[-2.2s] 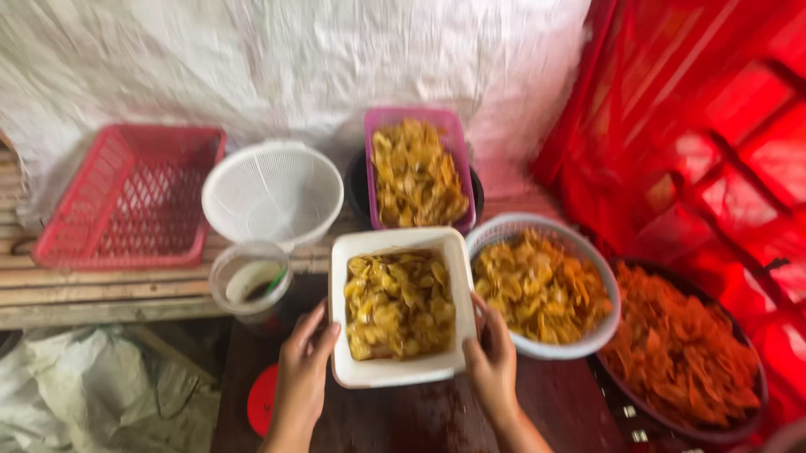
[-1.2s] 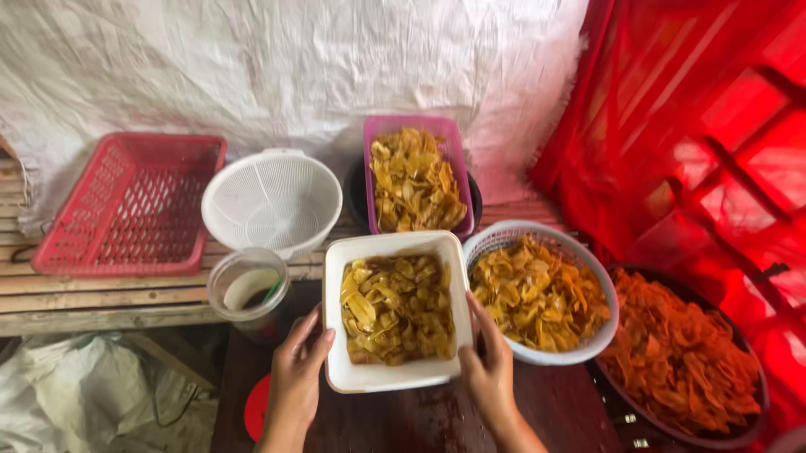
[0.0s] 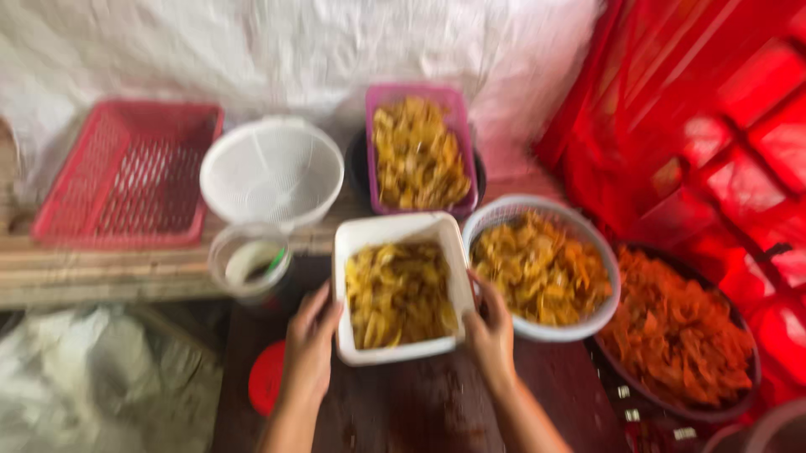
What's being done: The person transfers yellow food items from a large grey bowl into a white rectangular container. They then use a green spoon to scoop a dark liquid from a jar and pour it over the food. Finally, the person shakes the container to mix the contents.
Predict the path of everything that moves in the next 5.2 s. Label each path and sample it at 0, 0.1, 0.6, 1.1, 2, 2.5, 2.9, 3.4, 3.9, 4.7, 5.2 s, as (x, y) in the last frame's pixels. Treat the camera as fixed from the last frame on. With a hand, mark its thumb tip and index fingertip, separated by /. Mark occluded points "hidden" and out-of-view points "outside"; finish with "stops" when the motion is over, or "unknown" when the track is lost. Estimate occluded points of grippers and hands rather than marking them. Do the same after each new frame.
white square container of yellow chips: (403, 289) (402, 300) (406, 305) (407, 303) (404, 285) (400, 286) (401, 280) (394, 276) (398, 286) stops

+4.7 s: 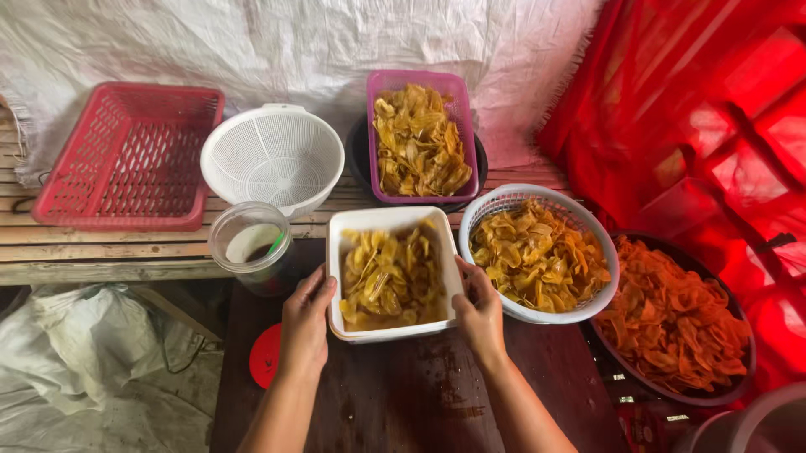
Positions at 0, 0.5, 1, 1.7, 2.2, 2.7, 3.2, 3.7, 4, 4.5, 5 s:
white square container of yellow chips: (394, 274) (396, 273) (398, 269) (402, 268) (398, 268) (397, 267) (401, 276) (400, 288) (397, 278) (397, 285) (401, 292)
left hand: (331, 300)/(330, 279) (333, 300)/(332, 281) (335, 291)/(335, 270) (339, 285)/(335, 260) (336, 286)/(332, 262) (336, 281)/(332, 259) (335, 284)/(332, 260) (335, 289)/(331, 267) (337, 296)/(334, 273) (336, 303)/(334, 280) (340, 308)/(335, 284)
right hand: (462, 315)/(463, 272) (463, 312)/(464, 269) (462, 306)/(465, 265) (466, 300)/(472, 263) (465, 298)/(470, 259) (464, 294)/(469, 255) (466, 298)/(470, 257) (465, 306)/(470, 267) (462, 311)/(469, 273) (465, 316)/(471, 277) (468, 321)/(473, 281)

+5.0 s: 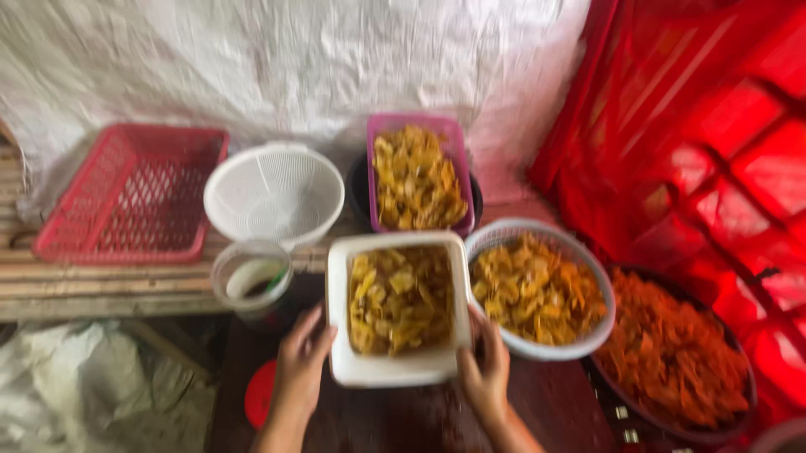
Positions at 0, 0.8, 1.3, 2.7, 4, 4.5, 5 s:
white square container of yellow chips: (399, 310) (397, 300) (402, 291) (404, 292) (402, 293) (398, 286) (396, 298)
left hand: (338, 325)/(334, 301) (340, 321)/(335, 296) (344, 311)/(339, 287) (343, 300)/(339, 276) (343, 298)/(338, 274) (336, 298)/(333, 274) (336, 310)/(332, 286)
right hand: (466, 339)/(471, 298) (464, 334)/(468, 295) (465, 324)/(472, 290) (469, 320)/(475, 282) (467, 317)/(471, 276) (465, 313)/(469, 276) (467, 329)/(468, 292)

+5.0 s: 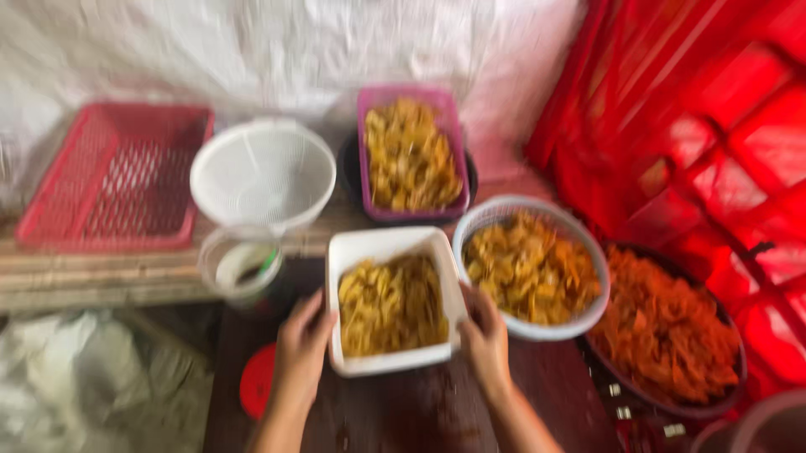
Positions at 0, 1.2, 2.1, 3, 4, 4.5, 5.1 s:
white square container of yellow chips: (394, 301) (394, 301) (400, 327) (398, 296) (403, 291) (406, 295) (399, 281)
left hand: (335, 314)/(330, 290) (335, 330)/(330, 303) (339, 333)/(333, 308) (341, 325)/(335, 299) (344, 313)/(338, 287) (344, 311)/(337, 285) (343, 317)/(338, 293)

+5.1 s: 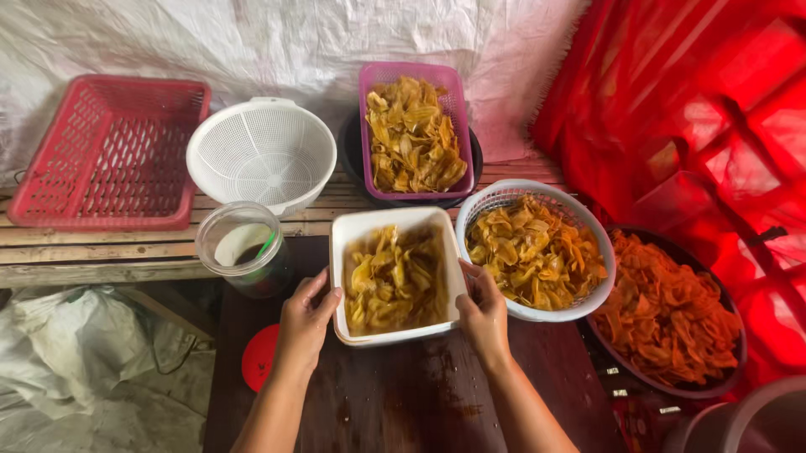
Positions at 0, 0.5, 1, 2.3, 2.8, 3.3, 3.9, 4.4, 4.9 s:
white square container of yellow chips: (397, 276) (396, 276) (400, 277) (396, 276) (396, 286) (396, 290) (399, 301) (397, 294) (396, 272)
left hand: (340, 312)/(334, 288) (338, 304)/(332, 277) (341, 304)/(335, 276) (337, 309)/(331, 281) (336, 313)/(331, 286) (336, 311)/(332, 284) (335, 320)/(332, 290) (334, 317)/(332, 289) (332, 297)/(327, 274)
right hand: (465, 317)/(468, 277) (464, 312)/(466, 271) (467, 312)/(473, 275) (463, 316)/(466, 277) (462, 317)/(467, 282) (461, 323)/(466, 287) (467, 340)/(473, 300) (462, 331)/(466, 294) (461, 309)/(464, 272)

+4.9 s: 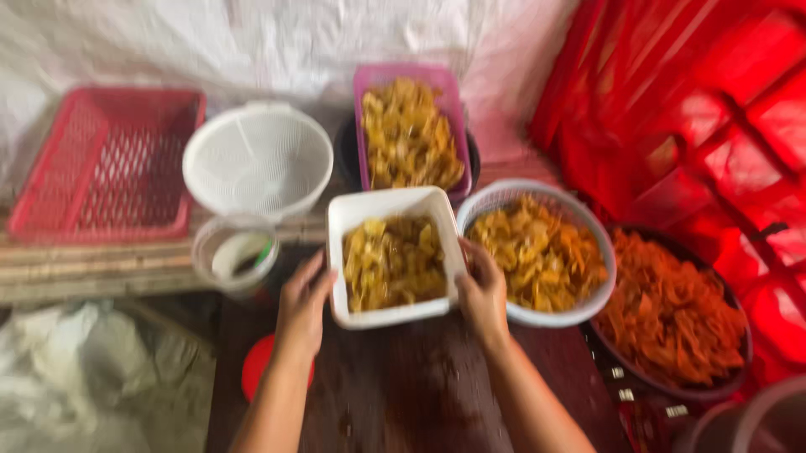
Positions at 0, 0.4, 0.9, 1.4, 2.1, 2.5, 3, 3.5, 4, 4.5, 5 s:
white square container of yellow chips: (395, 258) (393, 251) (395, 249) (391, 245) (396, 251) (392, 229) (389, 239) (391, 256) (391, 265) (390, 273) (389, 285)
left hand: (330, 284)/(326, 261) (332, 271)/(327, 245) (331, 269)/(325, 242) (329, 266)/(321, 237) (329, 259)/(322, 233) (330, 267)/(321, 243) (327, 272)/(321, 246) (331, 286)/(325, 258) (331, 289)/(326, 261) (329, 294)/(323, 265) (329, 303)/(323, 274)
right hand: (461, 295)/(464, 258) (462, 282)/(466, 243) (465, 279)/(469, 244) (461, 273)/(465, 233) (462, 267)/(466, 226) (460, 265)/(462, 225) (457, 276)/(460, 238) (461, 287)/(465, 252) (459, 293)/(462, 256) (457, 297)/(463, 258) (458, 303)/(461, 266)

